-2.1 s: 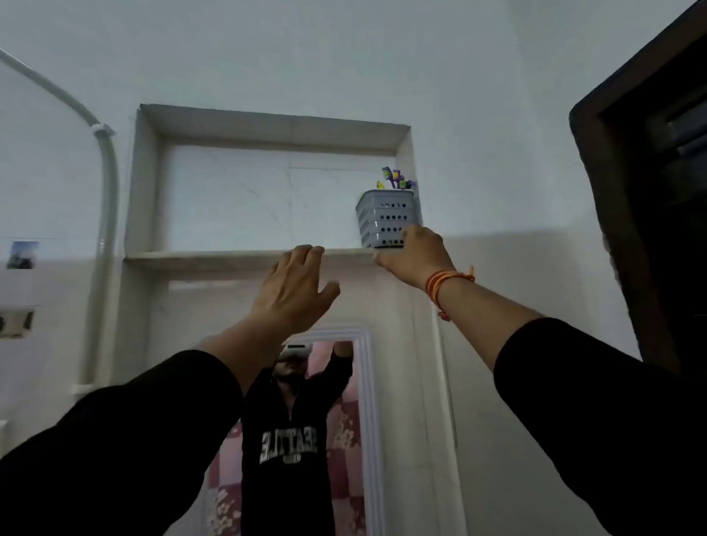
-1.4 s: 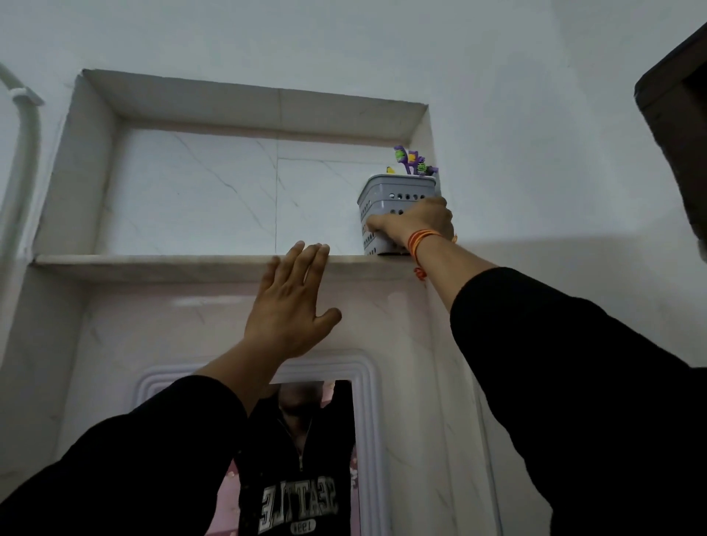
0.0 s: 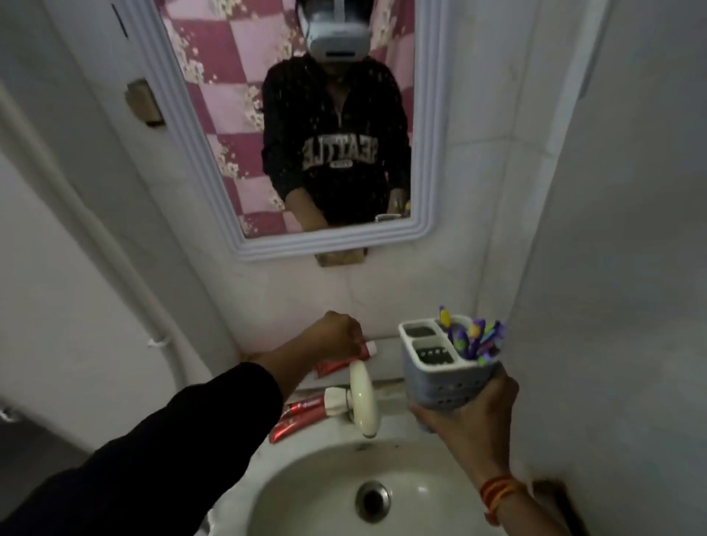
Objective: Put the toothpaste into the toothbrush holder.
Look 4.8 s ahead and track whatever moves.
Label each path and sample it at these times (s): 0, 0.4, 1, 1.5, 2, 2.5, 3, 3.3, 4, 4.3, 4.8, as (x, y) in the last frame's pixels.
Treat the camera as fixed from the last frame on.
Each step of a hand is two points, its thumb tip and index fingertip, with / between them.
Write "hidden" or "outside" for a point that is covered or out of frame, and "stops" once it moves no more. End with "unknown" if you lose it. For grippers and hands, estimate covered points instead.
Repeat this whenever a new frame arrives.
gray perforated toothbrush holder: (446, 365) (422, 384) (419, 390) (417, 392) (418, 394) (418, 392) (420, 396) (421, 399) (415, 394) stops
large red toothpaste tube with white cap: (356, 351) (351, 348) (404, 333) (421, 353) (423, 364) (424, 361) (445, 361) (440, 360) (433, 363) stops
small red toothpaste tube: (331, 367) (331, 367) (331, 367) (331, 367) (355, 359) (402, 349) (414, 372) hidden hidden hidden hidden
small red toothpaste tube: (297, 423) (297, 423) (297, 423) (297, 423) (297, 423) (297, 423) (297, 423) (297, 423) (297, 423) (312, 416) (306, 393)
left hand: (366, 351)/(356, 347) (358, 357)/(361, 344) (408, 350)/(417, 322) (421, 321)/(416, 328) (353, 349)/(353, 345) (403, 347)/(401, 340) (426, 364)/(422, 356) (418, 352)/(423, 338) (318, 366)/(318, 370) (314, 426)/(304, 413) (320, 403)/(297, 381)
right hand: (410, 414)/(480, 358) (394, 441)/(448, 384) (416, 436)/(435, 390) (414, 437)/(432, 392) (418, 446)/(437, 402) (424, 441)/(434, 397) (424, 433)/(433, 398) (423, 443)/(432, 398) (410, 446)/(427, 401) (409, 447)/(422, 408) (411, 444)/(424, 408)

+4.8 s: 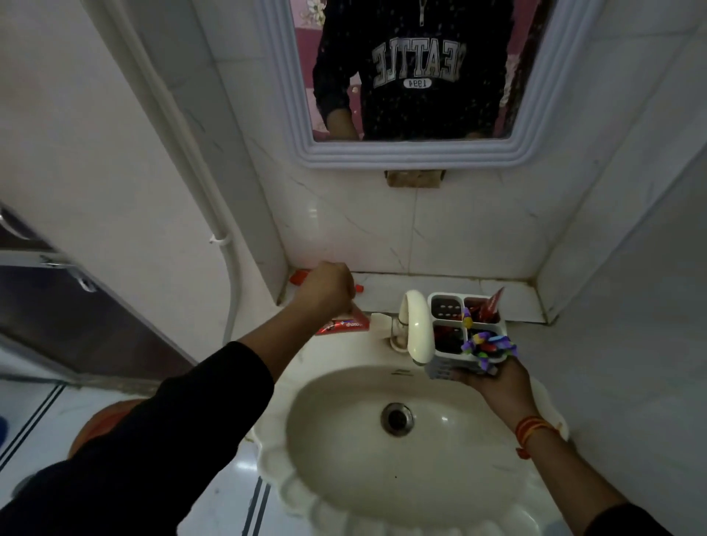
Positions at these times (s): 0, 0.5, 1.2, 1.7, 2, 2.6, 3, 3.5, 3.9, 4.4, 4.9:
small red toothpaste tube: (356, 314) (480, 262) hidden hidden hidden hidden hidden hidden hidden hidden hidden
small red toothpaste tube: (340, 326) (340, 326) (340, 326) (355, 324) (354, 328) (438, 255) (462, 336) hidden hidden hidden hidden
small red toothpaste tube: (326, 296) (326, 296) (326, 296) (326, 296) (326, 296) (326, 296) (326, 296) (328, 294) (330, 293) (400, 263) (446, 309)
left hand: (370, 325)/(349, 301) (472, 269)/(462, 255) (446, 279)/(438, 278) (341, 334)/(347, 324) (346, 337)/(337, 321) (430, 242)/(427, 234) (468, 318)/(461, 300) (354, 291)/(360, 285) (345, 290)/(343, 301) (405, 269)/(407, 263) (455, 304)/(453, 291)
right hand: (452, 379)/(470, 350) (458, 377)/(478, 341) stops

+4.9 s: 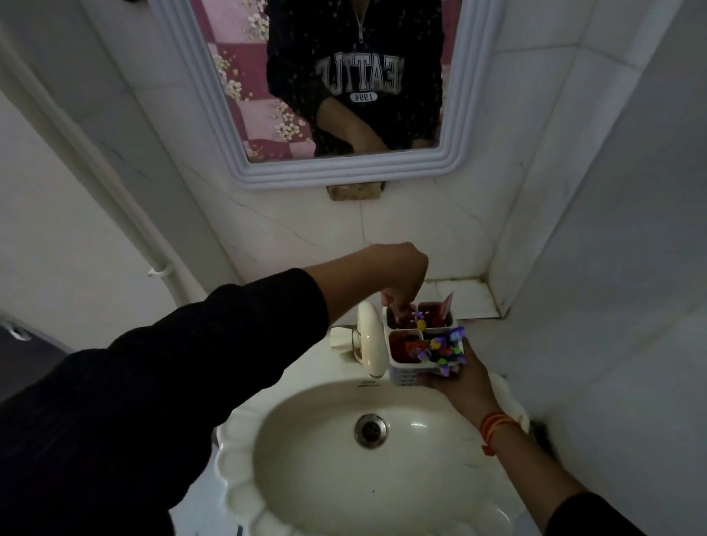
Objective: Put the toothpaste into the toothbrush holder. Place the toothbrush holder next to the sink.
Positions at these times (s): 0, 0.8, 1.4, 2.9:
gray perforated toothbrush holder: (421, 343) (424, 338) (422, 341) (466, 277)
large red toothpaste tube with white cap: (443, 309) (445, 311) (443, 311) (487, 244)
large red toothpaste tube with red cap: hidden (285, 304) (351, 271) (460, 238)
left hand: (406, 311)/(405, 298) (294, 311)/(301, 299) (362, 280)/(374, 254) (435, 246)/(433, 252)
right hand: (423, 386)/(437, 339) (421, 387)/(436, 344) (419, 386)/(434, 347) (464, 309)/(482, 273)

